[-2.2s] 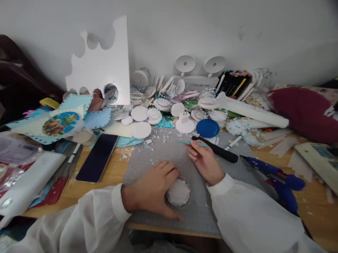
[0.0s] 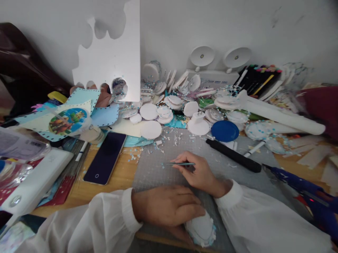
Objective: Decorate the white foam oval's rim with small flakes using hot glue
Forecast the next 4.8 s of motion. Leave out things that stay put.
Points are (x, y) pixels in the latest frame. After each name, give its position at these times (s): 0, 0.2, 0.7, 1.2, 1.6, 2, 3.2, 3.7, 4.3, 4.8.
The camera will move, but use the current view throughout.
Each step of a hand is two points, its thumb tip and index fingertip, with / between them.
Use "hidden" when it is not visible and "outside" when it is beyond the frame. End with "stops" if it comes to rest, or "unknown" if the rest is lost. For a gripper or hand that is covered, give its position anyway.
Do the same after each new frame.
white foam oval with decorated rim: (201, 228) (198, 224) (198, 220) (198, 220) (198, 220) (198, 220) (194, 203) (195, 199) stops
teal tweezers: (180, 164) (181, 161) (217, 164) (216, 172) (216, 171) (217, 169) (162, 186) (162, 189) (164, 188) (165, 192)
blue hot glue gun: (306, 193) (306, 193) (306, 193) (306, 193) (306, 193) (306, 193) (306, 193) (306, 193) (293, 165) (234, 169)
small light blue flake: hidden hidden (193, 167) (188, 177) (187, 175) (190, 175) (186, 166) (186, 168) (187, 168) (188, 171)
left hand: (202, 249)/(207, 217) (202, 249)/(207, 212) (184, 174)/(183, 183) (189, 179)/(188, 182) (186, 178)/(189, 181) (186, 179)/(190, 183) (178, 173)/(171, 186) (178, 176)/(170, 187) (180, 176)/(171, 188) (181, 182)/(171, 192)
right hand: (175, 165)/(176, 166) (176, 162)/(177, 163) (220, 160)/(223, 165) (214, 170)/(218, 173) (215, 169)/(218, 171) (218, 166)/(220, 171) (197, 221)/(202, 192) unknown

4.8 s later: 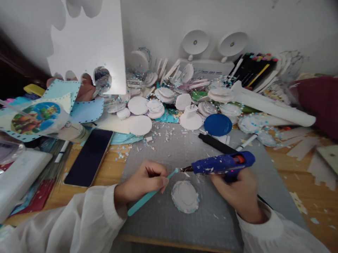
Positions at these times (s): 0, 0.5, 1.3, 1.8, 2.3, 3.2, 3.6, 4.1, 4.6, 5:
white foam oval with decorated rim: (185, 197) (185, 197) (185, 197) (185, 197) (185, 197) (185, 197) (183, 189) stops
teal tweezers: (151, 194) (151, 195) (151, 196) (154, 197) (161, 198) (252, 152) (245, 158) (230, 170) (227, 169) (226, 169)
blue hot glue gun: (224, 164) (223, 165) (223, 167) (261, 176) (303, 185) stops
small light blue flake: (176, 170) (177, 171) (177, 172) (177, 170) (177, 166) (216, 153) (208, 166) (197, 183) stops
left hand: (169, 182)/(158, 193) (169, 183)/(159, 194) (169, 184)/(159, 194) (170, 182)/(167, 196) (173, 179)/(175, 193) (188, 234)/(191, 178) (184, 210)/(184, 177) stops

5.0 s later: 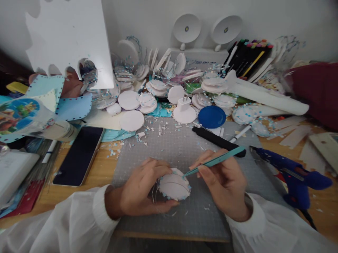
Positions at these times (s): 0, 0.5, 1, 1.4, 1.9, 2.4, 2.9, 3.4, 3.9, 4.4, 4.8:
white foam oval with decorated rim: (174, 185) (174, 185) (174, 185) (175, 185) (175, 185) (175, 188) (177, 195) (176, 203) stops
teal tweezers: (215, 161) (215, 164) (213, 161) (205, 158) (205, 158) (199, 156) (213, 141) (200, 156) (191, 164) (189, 166) (189, 167)
left hand: (176, 205)/(176, 174) (177, 208)/(175, 174) (178, 208)/(176, 174) (175, 203)/(176, 175) (176, 206)/(177, 175) (175, 210)/(177, 174) (174, 214)/(183, 179) outside/(186, 182) (169, 183)/(168, 172) (165, 174)/(163, 174) (165, 175)/(162, 176)
right hand: (200, 165)/(202, 168) (200, 170)/(203, 169) (200, 167)/(200, 167) (196, 163)/(197, 161) (196, 164)/(197, 160) (198, 155)/(198, 158) (207, 146)/(205, 144) (198, 160)/(198, 155) (185, 168)/(185, 167) (183, 169)/(182, 168) (182, 169)/(182, 169)

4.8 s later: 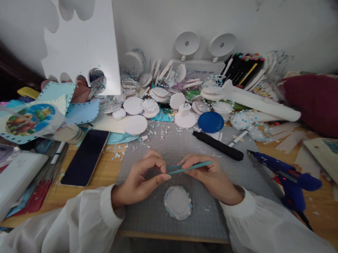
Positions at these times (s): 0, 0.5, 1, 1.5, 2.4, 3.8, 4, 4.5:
teal tweezers: (191, 167) (190, 168) (190, 166) (190, 167) (208, 152) (216, 141) (215, 143) (213, 141)
left hand: (168, 175)/(165, 176) (169, 179)/(167, 180) (169, 178)/(166, 180) (170, 179)/(166, 181) (162, 167)/(156, 181) (162, 188)/(138, 187) stops
right hand: (185, 169)/(184, 170) (185, 171)/(185, 169) (184, 170)/(184, 168) (185, 171)/(185, 169) (207, 154)/(207, 151) (214, 140)/(214, 142) (212, 141)/(214, 144) (207, 139)/(215, 141)

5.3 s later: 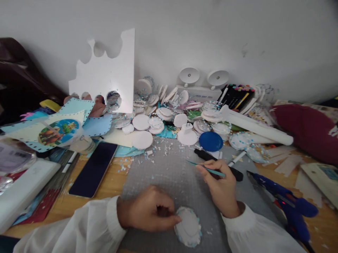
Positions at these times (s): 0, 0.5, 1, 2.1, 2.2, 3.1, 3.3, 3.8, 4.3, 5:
white foam oval with decorated rim: (188, 226) (188, 226) (186, 231) (182, 222) (180, 224) (176, 214) stops
teal tweezers: (207, 169) (167, 166) (173, 159) (201, 173) (201, 173) (197, 175) (194, 178) (190, 178) (195, 180) (211, 170)
small white flake: hidden hidden hidden (180, 173) (180, 173) (177, 176) (174, 181) (171, 182) (171, 182) (184, 164)
left hand: (180, 224)/(167, 224) (179, 221)/(167, 222) (176, 240)/(192, 222) (169, 219)/(172, 220) (168, 221)/(172, 221) (169, 185)/(171, 175) (171, 188)/(174, 175) (170, 184)/(171, 181) (171, 184)/(170, 184) (160, 165)/(161, 159)
right hand: (199, 167)/(207, 171) (161, 166)/(166, 167) (167, 158)/(174, 162) (197, 168)/(209, 176) (197, 168)/(208, 176) (194, 170)/(205, 178) (190, 173)/(202, 180) (190, 172)/(197, 179) (193, 177)/(202, 180) (206, 168)/(216, 174)

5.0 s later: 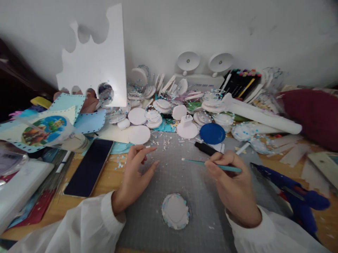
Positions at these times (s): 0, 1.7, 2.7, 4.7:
teal tweezers: (213, 165) (152, 203) (152, 203) (158, 202)
blue hot glue gun: (293, 190) hidden (210, 173) (297, 202)
small white flake: (183, 160) (172, 177) (172, 178) (165, 168)
left hand: (157, 161)/(158, 155) (170, 191)/(151, 200) (168, 191)/(149, 197) (166, 184)/(168, 198)

